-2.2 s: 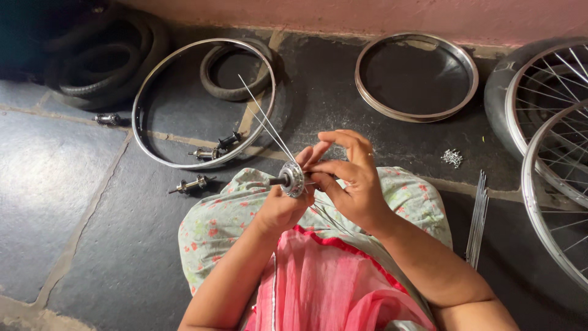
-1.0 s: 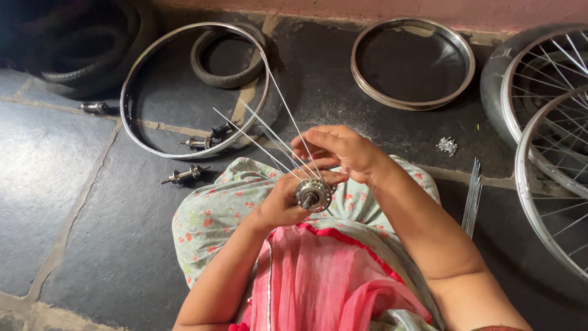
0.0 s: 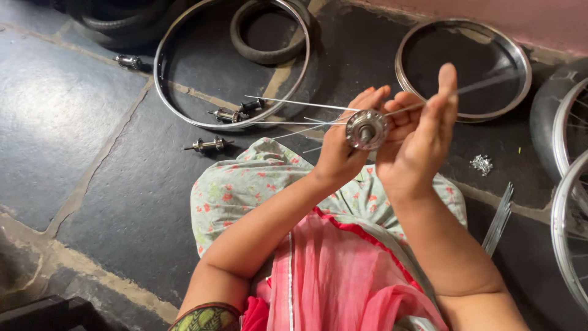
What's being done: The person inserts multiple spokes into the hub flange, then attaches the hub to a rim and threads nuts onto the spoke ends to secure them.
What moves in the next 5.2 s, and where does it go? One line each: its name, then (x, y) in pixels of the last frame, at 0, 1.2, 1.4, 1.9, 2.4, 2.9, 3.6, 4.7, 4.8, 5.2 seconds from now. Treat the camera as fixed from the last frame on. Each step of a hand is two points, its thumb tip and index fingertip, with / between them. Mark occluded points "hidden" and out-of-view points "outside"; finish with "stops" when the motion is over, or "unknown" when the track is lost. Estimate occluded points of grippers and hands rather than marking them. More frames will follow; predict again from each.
silver wheel hub with spokes: (367, 130) (446, 99) (442, 105) (454, 114) (451, 116) (456, 116) (448, 115) (479, 131) (480, 131) (469, 132)
large silver bicycle rim: (231, 59) (237, 55) (237, 54) (233, 53) (220, 20) outside outside (346, 14) (358, 5) outside
left hand: (374, 131)/(378, 93) (199, 118)/(185, 126) (209, 125)/(197, 127) (194, 113)/(183, 116) (183, 88)/(158, 79) (246, 91)/(224, 55) outside (349, 38)/outside (353, 63)/outside (345, 154)/(343, 100)
right hand: (443, 100)/(450, 69) (522, 88)/(491, 117) (507, 100)/(481, 126) (520, 106)/(495, 132) (519, 118)/(519, 113) (514, 121)/(522, 107) (487, 119)/(489, 98) (441, 97)/(441, 81) (443, 94)/(443, 77) (443, 85)/(442, 70)

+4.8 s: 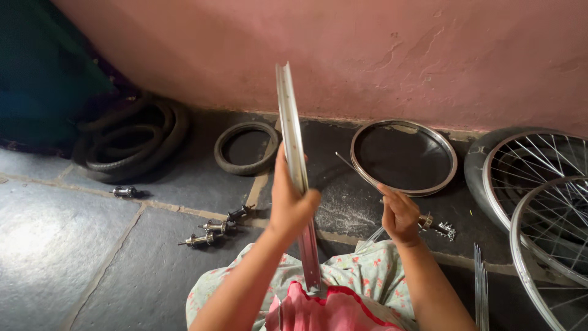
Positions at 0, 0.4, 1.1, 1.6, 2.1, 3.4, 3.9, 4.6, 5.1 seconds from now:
silver wheel hub with spokes: (421, 221) (415, 221) (410, 223) (405, 220) (405, 220) (379, 208) (377, 206) (369, 206) (354, 212)
large silver bicycle rim: (299, 177) (318, 167) (297, 164) (304, 170) (318, 161) (314, 162) (306, 164) (306, 165) (295, 164)
left hand: (309, 191)/(285, 140) (321, 258)/(309, 216) (316, 155)/(291, 121) (320, 216)/(294, 177) (332, 263)/(316, 224) (329, 267)/(311, 232) (326, 264)/(307, 231) (325, 266)/(308, 233) (307, 222)/(280, 182)
right hand: (385, 195)/(380, 184) (384, 187)/(379, 177) (379, 190)/(374, 179) (373, 189)/(369, 179) (374, 188)/(369, 177) (349, 178)/(345, 169) (345, 177)/(342, 168) (338, 178)/(334, 169) (321, 190)/(316, 179)

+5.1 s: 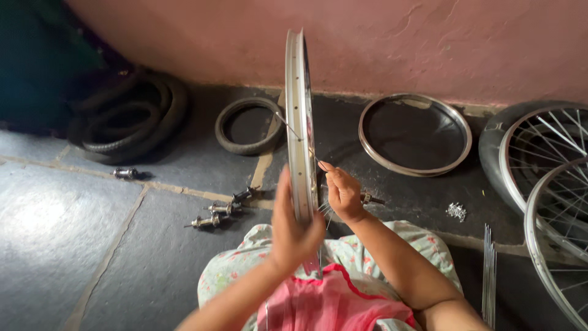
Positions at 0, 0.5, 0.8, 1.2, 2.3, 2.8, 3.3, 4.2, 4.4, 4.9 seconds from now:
silver wheel hub with spokes: (364, 198) (368, 197) (361, 197) (326, 200) (336, 194) (335, 199) (332, 201) (336, 203) (335, 205) (333, 206)
large silver bicycle rim: (302, 152) (311, 148) (313, 148) (310, 143) (317, 144) (316, 149) (314, 147) (319, 144) (315, 145) (313, 144)
left hand: (315, 213)/(286, 172) (328, 162)/(324, 142) (332, 161)/(325, 146) (316, 177)/(313, 166) (332, 176)/(328, 170) (335, 173)/(328, 167) (332, 173)/(323, 167) (337, 180)/(329, 176) stops
right hand: (329, 174)/(323, 163) (333, 179)/(330, 167) (323, 185)/(323, 167) (415, 201)/(422, 184) (447, 177)/(462, 171) (318, 129)/(319, 118) (306, 132)/(305, 123) (307, 145)/(321, 134) (299, 142)/(327, 125) (295, 143)/(324, 127)

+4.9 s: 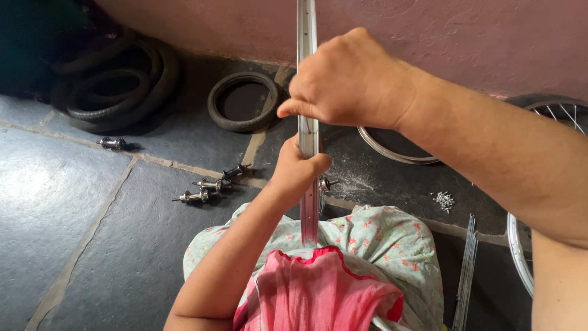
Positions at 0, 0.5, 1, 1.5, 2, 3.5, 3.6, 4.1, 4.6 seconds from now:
silver wheel hub with spokes: (323, 185) (322, 186) (318, 179) (320, 172) (314, 166) (331, 149) (337, 149) (340, 139) (330, 146)
large silver bicycle rim: (308, 120) (300, 128) (296, 132) (300, 126) (295, 111) (321, 123) (326, 128) (319, 129) (315, 130)
left hand: (326, 160)/(318, 156) (319, 161)/(309, 157) (314, 152)/(318, 150) (313, 147)/(324, 139) (309, 110)/(318, 108) (330, 150)/(333, 115) (334, 163)/(335, 126) (330, 179)/(330, 145) (326, 185)/(327, 147)
right hand: (288, 115)/(319, 101) (285, 121)/(309, 101) (321, 143)/(342, 149) (318, 189)/(322, 180) (322, 174)/(325, 173) (342, 172)/(336, 175) (348, 165)/(342, 166) (340, 146)/(332, 144) (330, 153)/(322, 154)

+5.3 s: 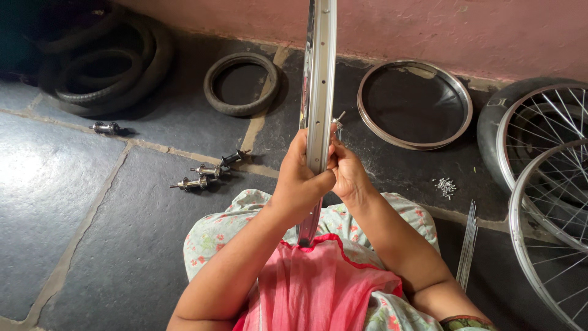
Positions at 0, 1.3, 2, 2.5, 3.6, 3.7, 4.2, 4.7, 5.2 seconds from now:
silver wheel hub with spokes: (335, 126) (339, 123) (323, 144) (324, 138) (330, 134) (332, 138) hidden hidden hidden
large silver bicycle rim: (317, 115) (314, 115) (306, 116) (298, 109) (316, 99) (317, 98) (314, 100) stops
left hand: (332, 173)/(333, 130) (328, 171)/(328, 133) (319, 165)/(318, 156) (309, 167)/(306, 151) (326, 154)/(324, 134) (328, 157)/(325, 138) (329, 158)/(320, 140) stops
right hand: (334, 134)/(328, 135) (336, 135)/(329, 134) (326, 165)/(312, 155) (442, 195)/(458, 190) (420, 140)/(424, 136) (389, 141)/(395, 139) (312, 160)/(312, 155) (310, 160)/(312, 155) (310, 168)/(304, 161)

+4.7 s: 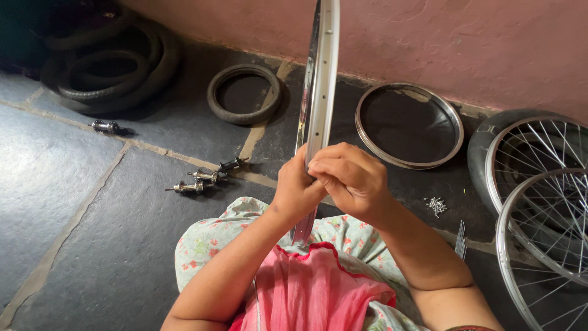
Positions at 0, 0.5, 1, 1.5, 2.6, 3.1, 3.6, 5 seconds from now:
silver wheel hub with spokes: hidden hidden hidden (326, 149) hidden (325, 151) (310, 155) (320, 124)
large silver bicycle rim: (317, 115) (317, 115) (314, 117) (311, 113) (307, 120) (305, 121) (288, 127) (309, 95)
small silver spoke nut: (309, 168) hidden hidden hidden (301, 176) (298, 180) (266, 178) (298, 80)
left hand: (332, 172)/(323, 153) (331, 174)/(322, 151) (328, 173)/(321, 154) (325, 176)/(324, 163) (321, 179)/(313, 159) (321, 177)/(313, 162) (296, 180)/(296, 165) (323, 96)/(316, 79)
right hand: (315, 171)/(318, 165) (314, 178)/(311, 171) (316, 184)/(309, 172) (308, 180)/(315, 160) (294, 185)/(321, 149) (299, 182)/(319, 155) (347, 154)/(351, 149) (327, 150)/(332, 147)

